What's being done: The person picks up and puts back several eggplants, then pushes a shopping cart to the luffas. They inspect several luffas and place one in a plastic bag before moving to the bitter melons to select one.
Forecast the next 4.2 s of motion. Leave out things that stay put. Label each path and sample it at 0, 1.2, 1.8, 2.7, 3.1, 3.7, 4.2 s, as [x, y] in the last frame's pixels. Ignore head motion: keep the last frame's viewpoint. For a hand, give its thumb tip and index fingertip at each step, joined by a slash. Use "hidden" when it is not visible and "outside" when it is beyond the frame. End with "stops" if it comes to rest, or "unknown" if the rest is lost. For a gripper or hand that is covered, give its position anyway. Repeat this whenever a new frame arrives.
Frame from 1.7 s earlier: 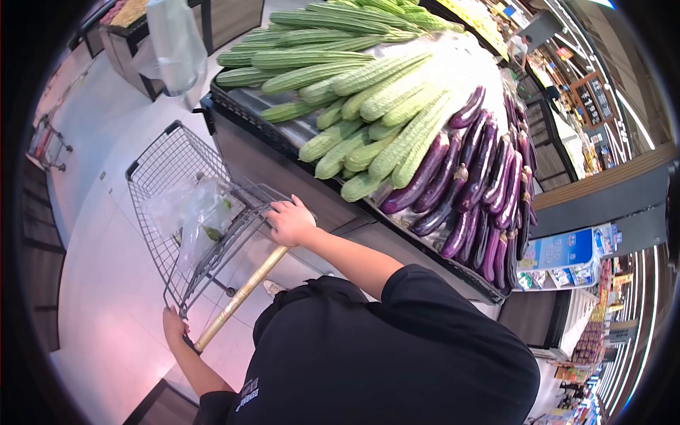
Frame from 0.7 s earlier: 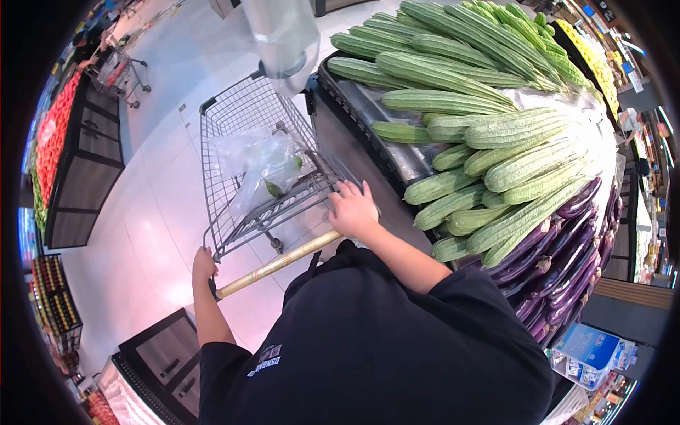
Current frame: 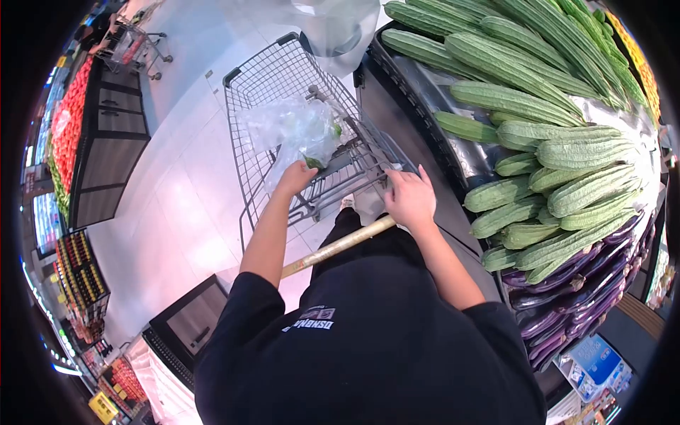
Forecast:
wire shopping cart: [303, 154] [302, 153] [304, 133] stops
curved green luffa: [312, 161] [267, 149] [312, 157] [383, 181] [456, 225] [543, 206] [600, 82]
clear plastic bag: [291, 133] [257, 114] [248, 125] [287, 129] [288, 122] stops
left hand: [318, 170]/[309, 168] [268, 133]/[271, 132] [280, 176]/[270, 154] [285, 175]/[289, 176] [369, 224]/[395, 167] [502, 287]/[530, 233] [591, 130]/[592, 87]
right hand: [390, 189]/[389, 171] [388, 175]/[384, 161] [301, 170]/[306, 146] [356, 195]/[379, 166] [454, 242]/[491, 221] [519, 308]/[547, 288] [523, 308]/[542, 299]

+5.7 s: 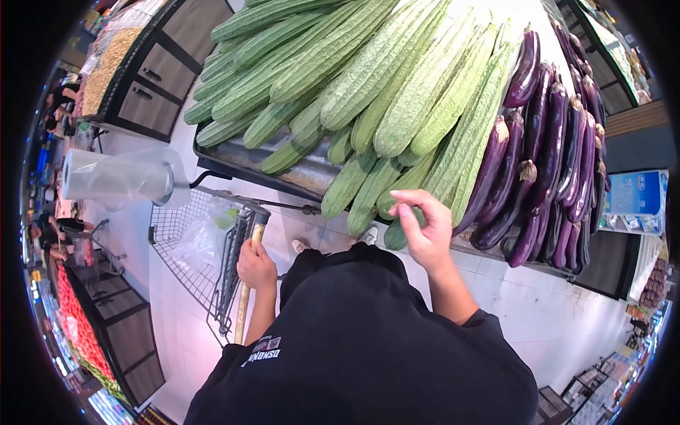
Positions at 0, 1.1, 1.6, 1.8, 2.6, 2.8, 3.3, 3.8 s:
wire shopping cart: [207, 255] [155, 251] [153, 253] [154, 252] [156, 240] [154, 239] [89, 161] [89, 161]
curved green luffa: [377, 64] [377, 64] [377, 64] [377, 64] [377, 64] [377, 64] [377, 64] [359, 30]
left hand: [256, 243]/[249, 240] [184, 239]/[181, 235] [176, 242]/[183, 250] [178, 242]/[186, 250] [211, 235]/[214, 240] [214, 227]/[216, 229] [258, 119]/[243, 95] [324, 74]/[309, 40]
right hand: [400, 207]/[393, 195] [237, 268]/[233, 247] [217, 242]/[210, 222] [221, 238]/[214, 218] [236, 229]/[234, 206] [253, 230]/[250, 210] [314, 206]/[299, 189] [348, 194]/[330, 172]

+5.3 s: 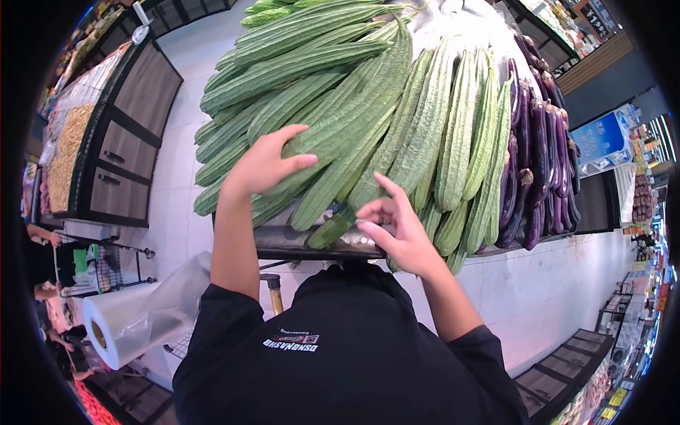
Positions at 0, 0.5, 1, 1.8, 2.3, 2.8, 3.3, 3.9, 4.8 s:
curved green luffa: [359, 108] [508, 200] [507, 216] [498, 200] [489, 193] [493, 185] [458, 129] [446, 103] [427, 111]
long dark ridged luffa: hidden [335, 105] [335, 105] [341, 86] [327, 92] [331, 95] [319, 108] stops
left hand: [311, 162]/[302, 129] [432, 177]/[419, 119] [430, 156]/[423, 110] [311, 132]/[320, 95] [294, 138]/[298, 95] [299, 142]/[294, 104] [377, 181]/[368, 136] [406, 178]/[391, 136] [407, 186]/[388, 142]
right hand: [365, 228]/[374, 177] [507, 218]/[502, 175] [494, 240]/[497, 204] [483, 227]/[480, 200] [476, 218]/[470, 196] [470, 216]/[468, 195] [446, 136]/[449, 132] [425, 115]/[459, 109] [421, 209]/[445, 178]

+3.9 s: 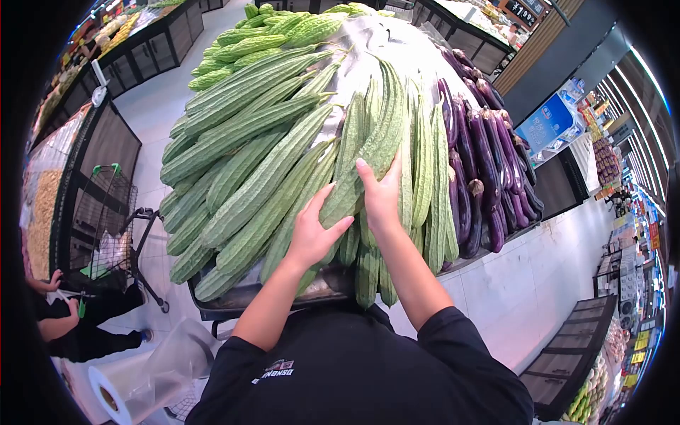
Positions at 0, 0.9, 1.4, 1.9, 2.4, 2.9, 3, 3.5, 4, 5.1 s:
curved green luffa: [377, 143] [362, 155] stops
straight yellow-green luffa: [423, 159] [423, 159] [423, 159] [423, 159] [423, 159] [423, 159] [423, 159] [423, 159] [423, 159] [441, 168]
long pale green luffa: [439, 181] [439, 181] [439, 181] [477, 166] [478, 162] [458, 154] [454, 155] [441, 167] [432, 166] [432, 166]
left hand: [352, 222]/[332, 186] [356, 229]/[332, 192] [357, 233]/[331, 200] [354, 242]/[334, 213] [354, 242]/[334, 215] [352, 243]/[332, 216] [353, 243]/[332, 216] [358, 244]/[335, 222] [435, 222]/[431, 192] [451, 195]/[439, 168]
right hand: [358, 161]/[392, 146] [372, 248]/[388, 214] [439, 233]/[458, 209] [427, 234]/[445, 201] [446, 223]/[458, 190] [444, 194]/[455, 163] [442, 193]/[453, 160] [437, 222]/[455, 186] [436, 252]/[453, 212] [461, 229]/[475, 199]

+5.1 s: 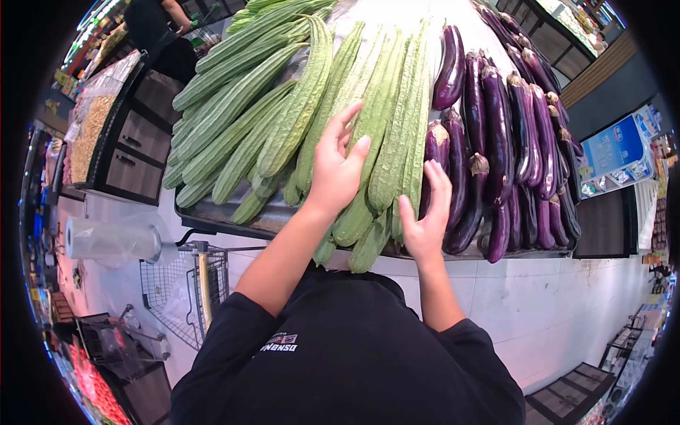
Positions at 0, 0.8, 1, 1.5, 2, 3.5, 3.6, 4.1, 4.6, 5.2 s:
curved green luffa: [300, 101] [300, 101] [300, 101] [303, 97] [309, 108] [264, 106] stops
straight yellow-green luffa: [376, 108] [371, 111] [299, 91] [232, 83] [217, 95] [217, 100] [243, 98] [282, 92] [301, 87] [313, 82]
thick pale green luffa: [348, 90] [348, 90] [348, 90] [348, 90] [348, 90] [348, 90] [348, 90] [348, 90] [348, 103] [342, 111]
left hand: [370, 140]/[361, 105] [328, 204]/[314, 131] [273, 166]/[263, 110] [226, 138]/[218, 113] [212, 145]/[207, 123] [210, 166]/[206, 136] [230, 161]/[225, 131] [275, 140]/[267, 116] [292, 140]/[280, 112] [308, 131]/[297, 105]
right hand: [402, 199]/[430, 163] [332, 139]/[359, 112] [268, 131]/[302, 93] [293, 84]/[321, 49] [301, 80]/[318, 53] [249, 102]/[258, 72] [257, 111]/[265, 81] [320, 144]/[379, 118] [317, 155]/[375, 129] [329, 150]/[364, 122]

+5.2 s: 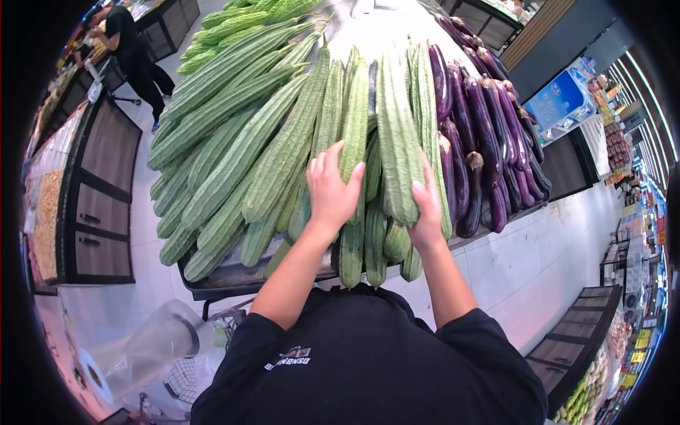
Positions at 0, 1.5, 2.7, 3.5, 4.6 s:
straight yellow-green luffa: [356, 117] [373, 137] stops
thick pale green luffa: [397, 143] [346, 118] [349, 132] stops
long pale green luffa: [425, 117] [425, 117] [410, 143] [400, 139] [393, 138]
left hand: [360, 167]/[340, 142] [345, 194]/[324, 174] [350, 204]/[333, 183] [356, 243]/[330, 226] [312, 365]/[288, 356]
right hand: [412, 183]/[417, 151] [343, 175]/[367, 131] [407, 133]/[429, 105] [389, 150]/[406, 111] [418, 188]/[433, 161]

